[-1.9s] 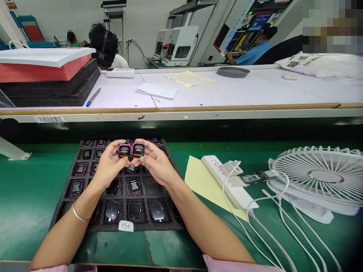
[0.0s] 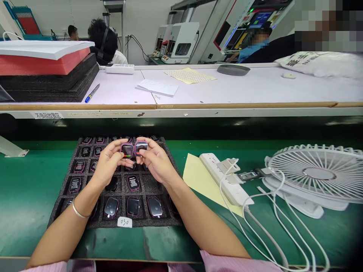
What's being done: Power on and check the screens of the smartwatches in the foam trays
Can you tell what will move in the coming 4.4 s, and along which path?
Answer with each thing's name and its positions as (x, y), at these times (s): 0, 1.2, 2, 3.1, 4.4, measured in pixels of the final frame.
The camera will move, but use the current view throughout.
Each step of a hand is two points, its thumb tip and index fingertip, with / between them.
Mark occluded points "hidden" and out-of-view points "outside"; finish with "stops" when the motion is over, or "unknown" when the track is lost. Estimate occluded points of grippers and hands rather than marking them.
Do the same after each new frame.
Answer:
purple smartwatch: (127, 150) (117, 65) (129, 69) (127, 158) (124, 159)
purple smartwatch: (141, 148) (146, 63) (173, 68) (140, 157) (139, 156)
left hand: (126, 153)/(127, 141) (126, 84)/(117, 43) (151, 93)/(128, 41) (131, 160)/(127, 150) (133, 167)/(126, 149)
right hand: (139, 148)/(137, 140) (148, 66)/(141, 45) (169, 96)/(160, 41) (140, 159)/(136, 151) (139, 164)/(138, 148)

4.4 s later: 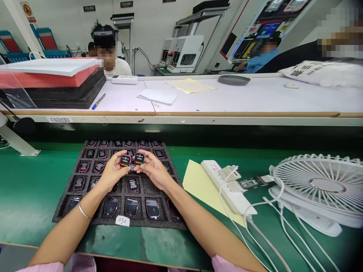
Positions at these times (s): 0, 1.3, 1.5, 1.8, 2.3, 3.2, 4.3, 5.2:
purple smartwatch: (125, 160) (125, 160) (127, 163) (129, 164) (142, 174) (151, 186) stops
purple smartwatch: (140, 159) (140, 161) (142, 163) (142, 165) (162, 174) (170, 186) hidden hidden
purple smartwatch: (73, 204) (73, 204) (73, 204) (73, 204) (73, 204) (73, 204) (119, 146) (122, 158)
purple smartwatch: (91, 207) (91, 207) (91, 207) (91, 207) (91, 207) (91, 207) (136, 154) (135, 158)
left hand: (133, 168)/(127, 152) (126, 161)/(126, 154) (126, 160)/(128, 155) (129, 161)/(129, 156) (147, 186)/(146, 166) (91, 181)/(87, 177) (128, 152)/(125, 143) (127, 161)/(126, 151)
right hand: (139, 166)/(139, 152) (139, 167)/(137, 156) (139, 162)/(138, 157) (139, 161)/(138, 158) (160, 183)/(156, 163) (166, 190)/(159, 181) (136, 154)/(133, 149) (137, 161)/(133, 153)

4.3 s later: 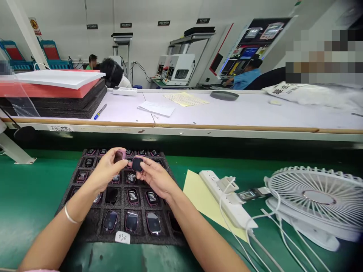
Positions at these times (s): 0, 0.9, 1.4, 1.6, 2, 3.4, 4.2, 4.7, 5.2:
purple smartwatch: (120, 156) (122, 167) (123, 169) (123, 168) stops
left hand: (130, 162)/(126, 153) (127, 170)/(126, 160) (129, 170)/(127, 160) (129, 170)/(127, 160) (129, 171)/(127, 160) (128, 172)/(127, 159) (127, 171)/(126, 159) stops
right hand: (137, 164)/(133, 159) (138, 172)/(133, 163) (139, 173)/(133, 164) (140, 172)/(133, 164) (140, 172)/(133, 163) (142, 170)/(134, 163) (142, 171)/(134, 164) (142, 171)/(134, 163) (142, 166)/(135, 161)

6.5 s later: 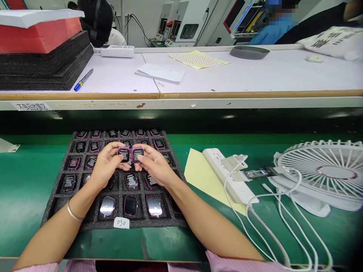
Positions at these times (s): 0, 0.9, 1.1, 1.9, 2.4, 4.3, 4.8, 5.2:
purple smartwatch: (124, 155) (125, 155) (126, 157) (126, 157) (127, 157) hidden (105, 148) (112, 138)
purple smartwatch: (138, 155) (139, 154) (140, 156) (139, 155) (140, 156) (142, 187) (155, 152) (141, 141)
right hand: (135, 156)/(133, 148) (134, 160)/(134, 147) (139, 149)/(135, 148) (136, 158)/(134, 148) (135, 157)/(135, 149) (138, 213)/(132, 172) (160, 174)/(148, 136) (143, 135)/(138, 132)

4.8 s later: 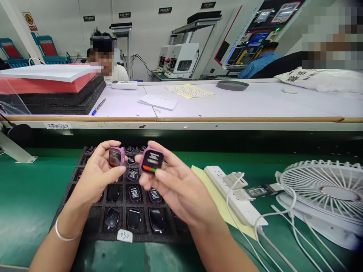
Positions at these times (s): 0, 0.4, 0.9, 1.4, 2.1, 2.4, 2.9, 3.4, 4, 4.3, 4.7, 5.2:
purple smartwatch: (116, 157) (120, 151) (122, 153) (124, 153) (123, 153) (123, 152) (125, 155) (125, 155) (127, 154) (130, 157) stops
purple smartwatch: (153, 160) (144, 155) (142, 158) (142, 156) (141, 154) (140, 155) (141, 156) (141, 155) (141, 155) (145, 156) stops
left hand: (129, 166)/(119, 144) (128, 153)/(120, 142) (122, 150)/(121, 145) (128, 158)/(123, 143) (129, 162)/(124, 143) (129, 159)/(122, 143) (131, 162)/(126, 144) (129, 163)/(127, 145) (132, 161)/(127, 145) (130, 160)/(131, 147) (130, 161)/(131, 148) (128, 161)/(129, 146)
right hand: (156, 175)/(148, 149) (146, 149)/(142, 147) (143, 150)/(138, 149) (142, 165)/(139, 147) (141, 162)/(138, 145) (140, 162)/(138, 146) (142, 165)/(138, 146) (141, 163)/(139, 146) (139, 163)/(138, 146) (140, 159)/(141, 147) (140, 160)/(142, 148) (146, 153)/(141, 146)

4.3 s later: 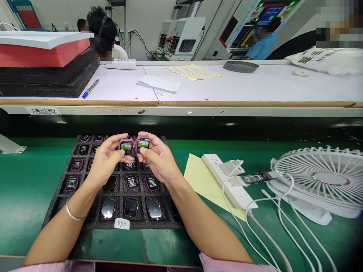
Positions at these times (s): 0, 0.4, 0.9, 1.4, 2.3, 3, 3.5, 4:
purple smartwatch: (126, 147) (127, 147) (124, 147) (117, 52) outside (123, 143) (121, 150) (126, 149)
purple smartwatch: (143, 144) (143, 145) (142, 146) (155, 55) outside (144, 144) (137, 150) (140, 149)
left hand: (127, 150)/(127, 135) (127, 151)/(127, 136) (124, 151)/(125, 134) (122, 77)/(116, 15) (142, 31)/outside (131, 153)/(125, 127) (130, 153)/(124, 139) (127, 152)/(126, 139)
right hand: (138, 148)/(138, 134) (138, 149)/(139, 136) (144, 142)/(139, 134) (170, 27)/(152, 25) (181, 25)/outside (144, 157)/(140, 131) (138, 153)/(134, 140) (139, 152)/(136, 141)

